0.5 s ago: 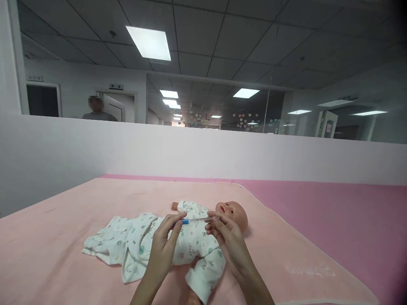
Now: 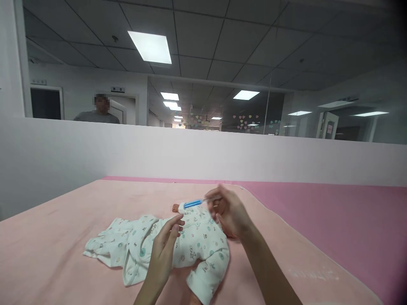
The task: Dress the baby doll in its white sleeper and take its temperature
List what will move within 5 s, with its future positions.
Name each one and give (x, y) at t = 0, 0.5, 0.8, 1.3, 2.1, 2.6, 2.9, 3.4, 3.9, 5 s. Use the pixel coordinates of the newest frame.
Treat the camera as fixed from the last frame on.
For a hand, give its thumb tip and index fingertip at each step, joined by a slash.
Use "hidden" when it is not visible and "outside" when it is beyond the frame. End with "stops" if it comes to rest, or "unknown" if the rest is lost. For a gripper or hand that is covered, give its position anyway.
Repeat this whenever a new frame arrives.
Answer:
glass thermometer with blue end: (200, 202) (225, 210) (223, 217) (208, 222) (223, 240) (249, 262) (244, 257) (249, 265) stops
left hand: (178, 224)/(182, 217) (172, 227)/(178, 225) (175, 232)/(180, 232) (180, 233)/(185, 231) (189, 236)/(191, 226) (192, 241)/(196, 235) (192, 240)/(196, 237) (206, 216)/(209, 216) (208, 216)/(209, 221) (204, 218)/(206, 221)
right hand: (222, 185)/(210, 197) (224, 192)/(215, 210) (229, 197)/(216, 217) (216, 209)/(208, 221) (236, 245)/(234, 244) (256, 272)/(255, 276) (242, 249)/(240, 251) (211, 223)/(209, 224) (214, 222)/(210, 216) (215, 219)/(212, 218)

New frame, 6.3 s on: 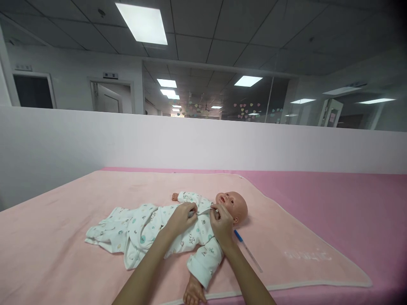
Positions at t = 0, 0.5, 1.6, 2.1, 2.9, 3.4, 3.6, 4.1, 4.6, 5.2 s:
left hand: (194, 213)/(197, 215) (195, 215)/(197, 215) (184, 218)/(187, 219) (183, 220)/(184, 212) (184, 224)/(186, 223) (185, 225)/(185, 223) (184, 223)/(186, 222) (182, 223)/(186, 221) (181, 220)/(184, 220) (205, 206)/(208, 207)
right hand: (215, 209)/(211, 208) (215, 210)/(211, 209) (216, 209)/(212, 208) (216, 209)/(212, 209) (217, 209)/(213, 208) (219, 211)/(215, 212) (220, 212)/(214, 215) (221, 215)/(215, 217) stops

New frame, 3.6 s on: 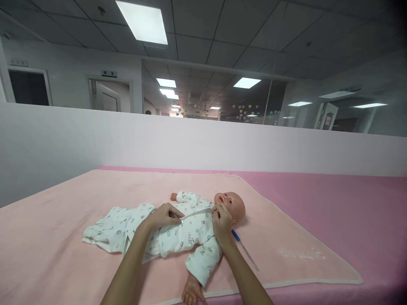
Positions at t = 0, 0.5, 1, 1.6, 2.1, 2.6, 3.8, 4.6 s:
left hand: (182, 223)/(184, 222) (180, 223)/(184, 221) (179, 220)/(183, 220) (203, 206)/(206, 207) (204, 209)/(207, 210) stops
right hand: (218, 212)/(213, 215) (219, 215)/(213, 217) (220, 216)/(215, 217) (221, 217)/(214, 215) (235, 221)/(233, 223) (271, 244)/(276, 246) (264, 266)/(262, 268) (268, 269)/(263, 272)

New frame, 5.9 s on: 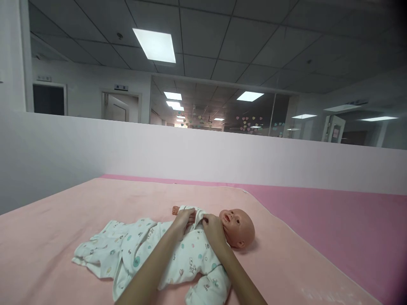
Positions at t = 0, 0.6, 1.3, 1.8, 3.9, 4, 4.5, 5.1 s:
left hand: (194, 209)/(196, 214) (186, 214)/(190, 210) (182, 223)/(185, 215) (183, 222)/(188, 206) (207, 227)/(209, 224) (207, 226)/(208, 229) (196, 210)/(199, 214) (201, 213)/(205, 213)
right hand: (206, 222)/(201, 224) (209, 222)/(205, 222) (248, 214)/(229, 217) unknown

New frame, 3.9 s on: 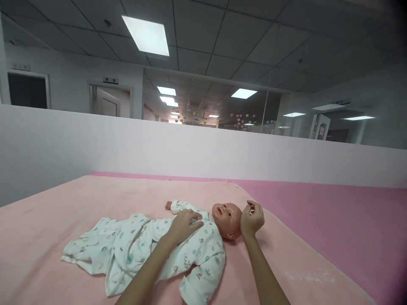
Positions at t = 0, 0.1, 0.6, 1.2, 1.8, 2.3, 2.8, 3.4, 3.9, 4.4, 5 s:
glass thermometer with blue end: hidden hidden hidden hidden (218, 204) (195, 205) (195, 204) (196, 206) (210, 203) (227, 229) (249, 263)
left hand: (201, 220)/(202, 217) (200, 219)/(201, 222) (190, 204)/(193, 209) (194, 207)/(198, 207) (202, 222)/(205, 224) (180, 200)/(183, 202) (181, 201)/(180, 197) (181, 202)/(179, 197) (182, 202)/(185, 199) (206, 226)/(211, 220) (201, 217)/(202, 211)
right hand: (246, 205)/(242, 202) (230, 209)/(227, 208) (201, 214)/(196, 215) (200, 215)/(195, 212) (234, 200)/(230, 195) (212, 206)/(210, 204) (212, 209)/(209, 207) (211, 211)/(207, 208) (230, 213)/(227, 208) unknown

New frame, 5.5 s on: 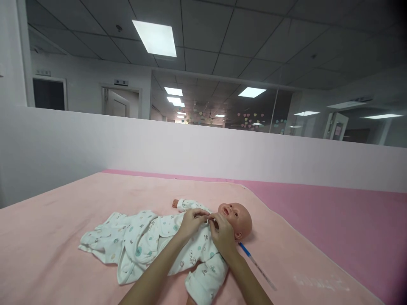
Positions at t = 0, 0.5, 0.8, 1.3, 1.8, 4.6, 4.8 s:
right hand: (212, 220)/(208, 222) (212, 219)/(208, 221) (213, 219)/(208, 219) (213, 220)/(210, 217) (213, 220)/(208, 217) (233, 206)/(229, 205) (214, 222)/(210, 226)

